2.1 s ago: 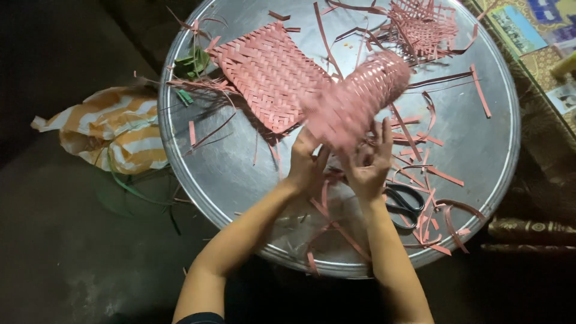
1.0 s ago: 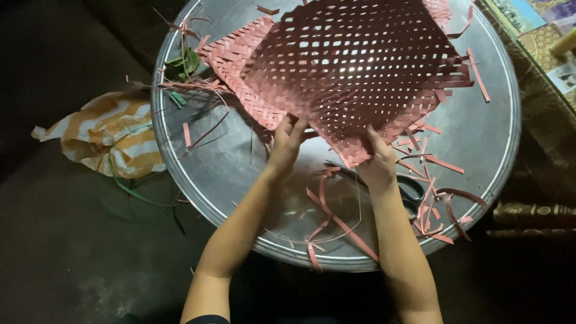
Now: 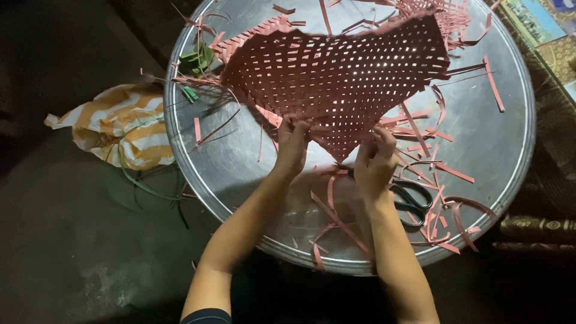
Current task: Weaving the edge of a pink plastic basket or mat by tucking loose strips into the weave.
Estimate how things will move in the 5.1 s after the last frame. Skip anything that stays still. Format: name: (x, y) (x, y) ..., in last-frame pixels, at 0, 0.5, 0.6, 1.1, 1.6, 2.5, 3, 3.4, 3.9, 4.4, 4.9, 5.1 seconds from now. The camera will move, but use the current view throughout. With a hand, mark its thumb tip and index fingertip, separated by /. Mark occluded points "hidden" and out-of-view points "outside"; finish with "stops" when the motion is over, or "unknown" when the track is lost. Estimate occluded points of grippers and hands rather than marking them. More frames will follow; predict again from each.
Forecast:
large pink woven mat: (340, 81) (346, 104) (346, 105) (351, 111) (354, 114) (343, 75) (347, 80) (349, 82) (352, 90) (351, 84) (338, 73) (338, 73)
left hand: (308, 124)/(302, 118) (312, 124)/(309, 122) (315, 126)/(312, 124) (315, 119)/(322, 118) (324, 120)/(333, 128) (312, 118)/(311, 110) (313, 120)/(307, 116) (317, 124)/(311, 119) (317, 126)/(315, 117) (313, 123)/(310, 118) (303, 114)/(303, 111) (305, 114)/(304, 111)
right hand: (369, 138)/(376, 126) (365, 134)/(363, 135) (366, 133)/(363, 135) (369, 134)/(364, 132) (362, 136)/(363, 136) (364, 140)/(361, 130) (364, 142)/(363, 134) stops

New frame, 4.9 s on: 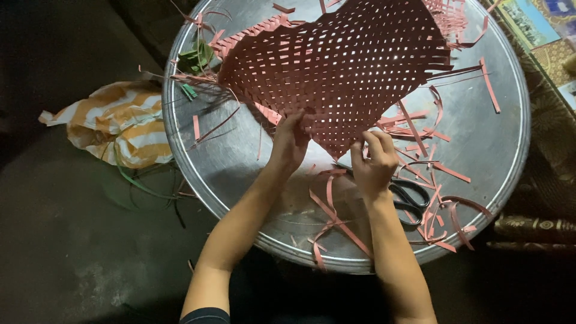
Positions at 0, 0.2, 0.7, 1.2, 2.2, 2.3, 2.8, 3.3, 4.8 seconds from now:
large pink woven mat: (337, 72) (337, 72) (341, 79) (345, 83) (299, 62) (299, 62) (321, 66) (344, 83) (308, 60)
long thin pink strip: (347, 219) (346, 218) (347, 218) (346, 218) (345, 215) (345, 215) (346, 216) (346, 216) (350, 206)
left hand: (302, 112)/(302, 110) (304, 113)/(303, 109) (306, 119)/(303, 112) (311, 122)/(309, 115) (283, 106)/(278, 106) (283, 106)/(279, 106) (296, 108)/(293, 104) (309, 123)/(307, 115) (279, 95)/(280, 100)
right hand: (362, 139)/(361, 136) (363, 139)/(363, 137) (361, 137)/(358, 136) (354, 136)/(359, 133) (347, 139)/(350, 134) (345, 140)/(349, 135) (350, 140)/(349, 135) (353, 138)/(353, 137) (387, 131)/(390, 123)

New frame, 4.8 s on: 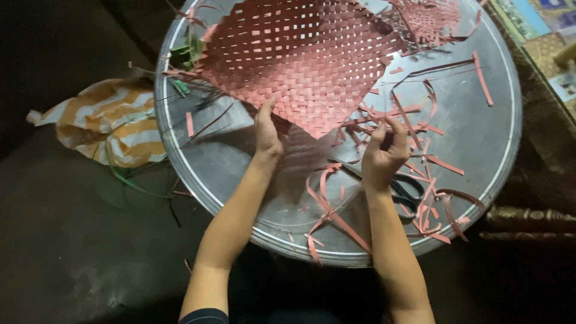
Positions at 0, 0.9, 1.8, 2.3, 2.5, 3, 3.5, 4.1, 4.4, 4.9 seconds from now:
large pink woven mat: (301, 56) (321, 71) (320, 65) (318, 65) (320, 64) (320, 63) (310, 63) (315, 61) (317, 62) (301, 59)
left hand: (273, 92)/(274, 96) (282, 100)/(287, 94) (281, 104)/(283, 101) (284, 103)/(284, 98) (283, 104)/(282, 98) (286, 105)/(286, 99) (290, 106)/(294, 109) (287, 103)/(286, 102) (292, 103)/(290, 103) (292, 100)/(289, 95)
right hand: (382, 126)/(385, 118) (409, 129)/(409, 123) (396, 127)/(398, 122) (393, 126)/(395, 123) (393, 127)/(394, 121) (389, 127)/(391, 121) (385, 129)/(385, 122) (380, 130)/(380, 125) (378, 130)/(377, 126) (377, 130)/(374, 125)

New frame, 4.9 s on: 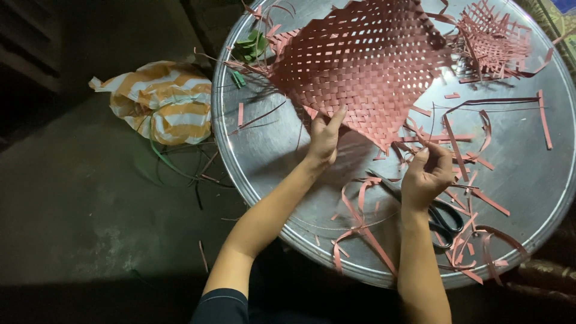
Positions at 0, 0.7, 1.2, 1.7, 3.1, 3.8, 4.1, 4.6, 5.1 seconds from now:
large pink woven mat: (362, 67) (425, 99) (410, 109) (421, 102) (393, 113) (398, 107) (415, 102) (436, 98) (442, 93)
left hand: (344, 104)/(341, 100) (373, 132)/(376, 122) (323, 116)/(300, 94) (341, 105)/(328, 95) (338, 103)/(329, 91) (341, 98)/(328, 80) (356, 117)/(344, 90) (363, 134)/(348, 87) (361, 136)/(348, 90)
right hand: (427, 148)/(425, 143) (457, 168)/(479, 157) (425, 150)/(427, 147) (424, 146)/(429, 143) (433, 146)/(428, 147) (428, 156)/(435, 147) (436, 160)/(446, 156) (458, 149)/(475, 140) (458, 154)/(471, 143)

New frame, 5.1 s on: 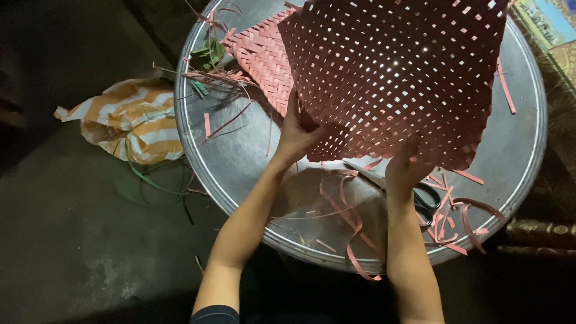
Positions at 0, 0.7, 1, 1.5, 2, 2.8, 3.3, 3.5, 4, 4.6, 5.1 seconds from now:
large pink woven mat: (394, 76) (380, 79) (378, 79) (377, 79) (371, 79) (370, 79) (369, 78) (370, 75) (361, 66) (456, 110) (346, 70)
long thin pink strip: (360, 205) (361, 207) (361, 207) (361, 207) (363, 215) (363, 216) (357, 218) (356, 218) (347, 222) (350, 208) (357, 209)
left hand: (327, 130)/(306, 86) (321, 117)/(300, 82) (322, 117)/(299, 80) (322, 117)/(297, 80) (317, 114)/(294, 79) (310, 115)/(288, 85) (314, 113)/(286, 84) (320, 114)/(291, 83) (337, 132)/(301, 94) (291, 127)/(321, 86) (298, 100)/(306, 108)
right hand: (419, 135)/(429, 122) (416, 131)/(423, 121) (414, 132)/(420, 124) (415, 131)/(417, 124) (392, 137)/(397, 133) (389, 134)/(392, 132) (380, 138)/(386, 128) (378, 131)/(379, 124) (357, 146)/(354, 144) (379, 129)/(393, 116) (359, 141)/(369, 119)

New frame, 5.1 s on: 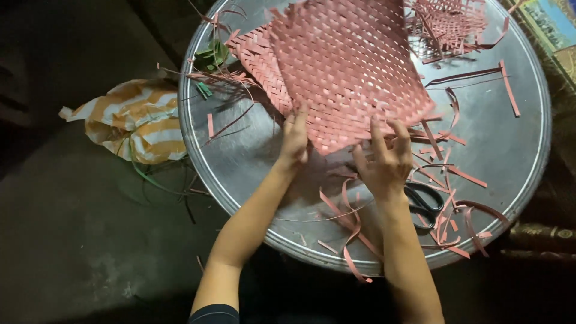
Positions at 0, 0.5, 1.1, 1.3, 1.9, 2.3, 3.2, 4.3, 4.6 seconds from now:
large pink woven mat: (349, 70) (338, 66) (344, 60) (342, 61) (356, 64) (369, 67) (380, 78) (336, 54) (340, 56)
long thin pink strip: (358, 210) (360, 212) (362, 215) (362, 215) (362, 216) (363, 218) (402, 232) (331, 173) (325, 178)
left hand: (301, 100)/(309, 108) (298, 104)/(302, 103) (301, 103)/(305, 93) (300, 103)/(304, 92) (308, 105)/(316, 107) (317, 109)/(320, 122) (308, 111)/(315, 110) (285, 92)/(287, 81) (287, 93)/(289, 83)
right hand: (361, 141)/(372, 119) (382, 137)/(385, 122) (391, 138)/(392, 131) (390, 139)/(391, 131) (383, 141)/(384, 135) (378, 139)/(379, 132) (377, 152)/(370, 145) (411, 132)/(407, 125) (394, 134)/(389, 122)

